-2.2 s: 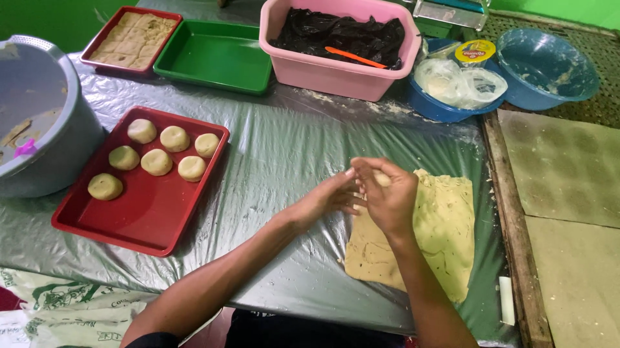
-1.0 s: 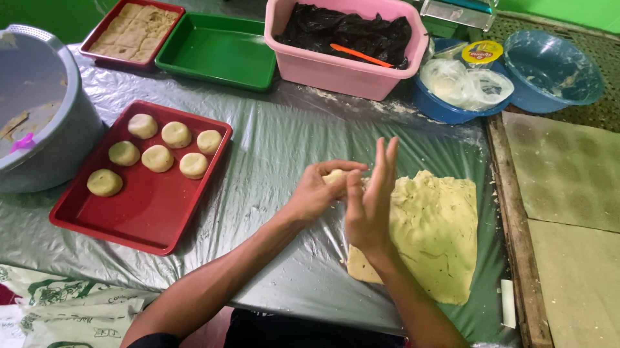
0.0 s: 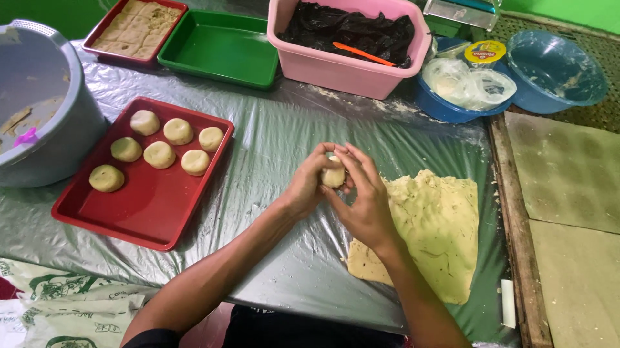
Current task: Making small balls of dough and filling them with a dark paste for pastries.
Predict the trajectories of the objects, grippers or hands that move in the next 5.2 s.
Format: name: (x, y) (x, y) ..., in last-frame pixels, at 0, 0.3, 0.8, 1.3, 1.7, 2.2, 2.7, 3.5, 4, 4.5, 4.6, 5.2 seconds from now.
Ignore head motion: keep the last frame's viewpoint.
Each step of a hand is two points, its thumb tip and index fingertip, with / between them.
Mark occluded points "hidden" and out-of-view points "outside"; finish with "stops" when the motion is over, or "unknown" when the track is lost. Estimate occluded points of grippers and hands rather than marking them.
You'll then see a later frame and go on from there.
pale yellow dough ball: (333, 174) (348, 164) (354, 166) (341, 163) (339, 166) (348, 189) (343, 177) (341, 177) (346, 179) (349, 183) stops
small pinch of dough: hidden hidden hidden hidden (400, 191) (359, 184) (364, 183) (371, 180) hidden hidden hidden hidden
left hand: (336, 161)/(343, 147) (357, 169)/(359, 160) (351, 167)/(361, 170) (343, 155)/(349, 162) (346, 160)/(347, 168) (361, 163)/(363, 176) (355, 159)/(358, 170) (349, 166)/(353, 172) (355, 180)/(360, 176) (348, 168)/(360, 174) (348, 170)/(361, 174) (351, 170)/(370, 168)
right hand: (322, 188)/(335, 152) (337, 175)/(356, 148) (338, 177)/(359, 151) (402, 199)/(405, 188) (399, 202)/(402, 189) (361, 191)/(356, 180) (351, 179)/(362, 168) (367, 185)/(373, 177) (408, 190)/(409, 177) (368, 175)/(372, 148) (370, 172)/(372, 145) (374, 169)/(379, 139)

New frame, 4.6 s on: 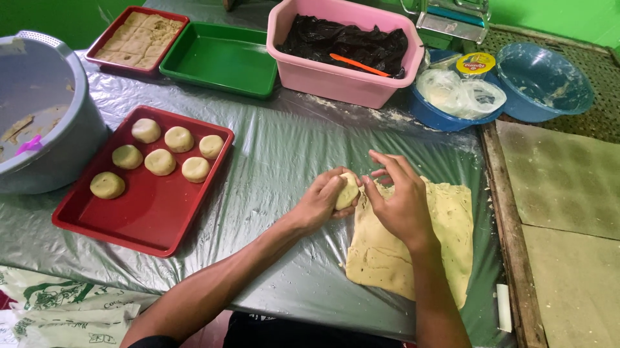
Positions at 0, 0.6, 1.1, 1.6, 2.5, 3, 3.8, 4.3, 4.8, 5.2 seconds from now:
pale yellow dough ball: (346, 190) (349, 187) (346, 186) (345, 185) (346, 183) (344, 187) hidden hidden (341, 206) (333, 201)
left hand: (345, 177)/(358, 181) (348, 177)/(366, 175) (346, 178)/(362, 171) (349, 184)/(362, 172) (345, 171)/(362, 167) (346, 177)/(360, 173) (338, 159)/(324, 191) (313, 143)/(372, 171) (318, 137)/(353, 133) (297, 158)/(315, 104)
right hand: (366, 179)/(368, 153) (370, 176)/(375, 147) (376, 172)/(386, 143) (375, 174)/(385, 143) (370, 177)/(386, 138) (371, 177)/(387, 138) (353, 181)/(364, 149) (331, 174)/(330, 174) (355, 194)/(334, 196) (345, 190)/(339, 155)

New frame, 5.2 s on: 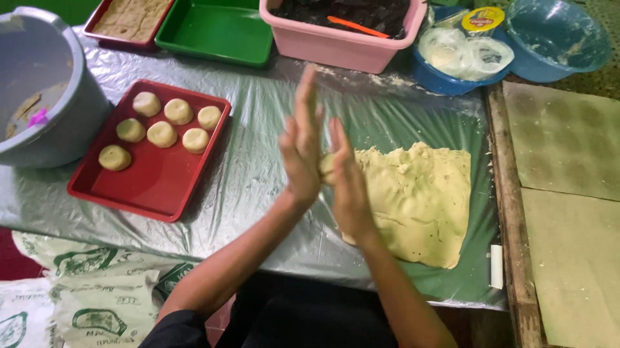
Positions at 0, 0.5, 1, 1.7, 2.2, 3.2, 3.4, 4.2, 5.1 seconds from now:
pale yellow dough ball: (328, 168) (329, 175) (320, 171) (349, 188) (331, 188) (336, 179) (337, 177) (322, 179) (314, 167)
left hand: (288, 124)/(307, 66) (294, 128)/(304, 67) (289, 131)/(296, 79) (334, 198)/(349, 113) (302, 169)/(302, 96) (307, 130)/(346, 113) (315, 123)/(362, 116) (297, 119)/(317, 169) (284, 121)/(305, 154)
right hand: (339, 156)/(334, 121) (356, 158)/(338, 130) (321, 182)/(332, 123) (391, 144)/(364, 102) (377, 153)/(355, 102) (347, 149)/(350, 106) (353, 141)/(360, 100) (398, 148)/(363, 131) (315, 182)/(319, 176)

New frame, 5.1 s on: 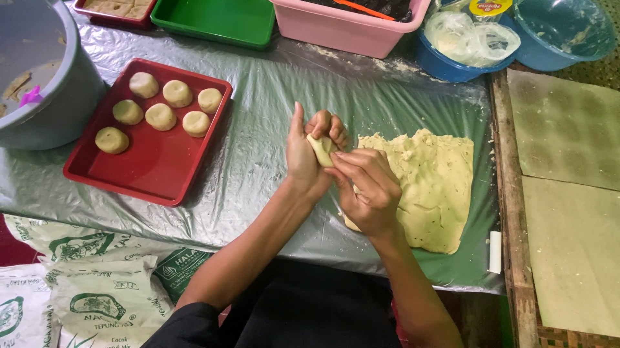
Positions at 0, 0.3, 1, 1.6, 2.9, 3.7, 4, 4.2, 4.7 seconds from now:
pale yellow dough ball: (323, 150) (325, 151) (343, 144) (344, 115) hidden hidden hidden (332, 151) (316, 138)
left hand: (291, 103)/(312, 137) (294, 100)/(313, 137) (336, 107)/(347, 129) (354, 96)/(355, 111) (337, 115)/(334, 129) (314, 90)/(363, 128) (301, 91)/(341, 85) (301, 98)/(337, 83) (300, 92)/(296, 56)
right hand: (323, 165)/(328, 159) (326, 171)/(332, 159) (361, 150)/(355, 142) (366, 76)/(329, 89) (333, 116)/(331, 108) (372, 100)/(361, 133) (323, 126)/(317, 136) (326, 127)/(315, 107) (320, 120)/(320, 86)

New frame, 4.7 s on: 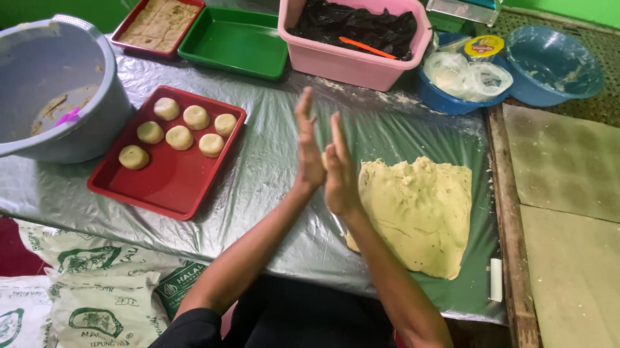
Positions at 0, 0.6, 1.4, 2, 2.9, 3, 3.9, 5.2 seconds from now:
pale yellow dough ball: (325, 159) (334, 156) (363, 164) (338, 143) (351, 148) (352, 147) (354, 152) (354, 157)
left hand: (312, 118)/(309, 87) (330, 127)/(310, 84) (376, 151)/(367, 179) (345, 114)/(353, 146) (364, 148)/(363, 151) (366, 146)/(365, 145) (366, 164)/(365, 157) (365, 168)/(362, 162)
right hand: (330, 144)/(330, 113) (341, 144)/(337, 111) (400, 141)/(381, 103) (331, 160)/(340, 123) (342, 152)/(345, 131) (342, 152)/(346, 131) (338, 156)/(353, 118) (331, 166)/(339, 146)

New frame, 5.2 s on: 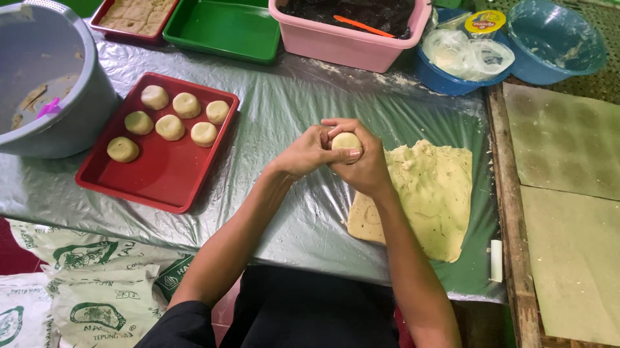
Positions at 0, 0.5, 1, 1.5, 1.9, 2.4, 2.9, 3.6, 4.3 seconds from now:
pale yellow dough ball: (346, 145) (344, 127) (349, 123) (343, 132) (352, 142) (343, 147) (342, 142) (352, 142) (347, 133)
left hand: (358, 156)/(354, 150) (338, 104)/(354, 136) (343, 112)/(345, 139) (361, 143)/(351, 147) (366, 154)/(356, 155) (359, 150)/(356, 149) (351, 149)/(345, 152) (352, 144)/(355, 148) (360, 151)/(359, 139)
right hand: (323, 155)/(330, 133) (334, 131)/(343, 122) (344, 133)/(348, 98) (327, 139)/(340, 111) (326, 144)/(335, 128) (321, 156)/(325, 132) (321, 159)/(326, 125) (323, 147)/(336, 125) (332, 141)/(339, 117)

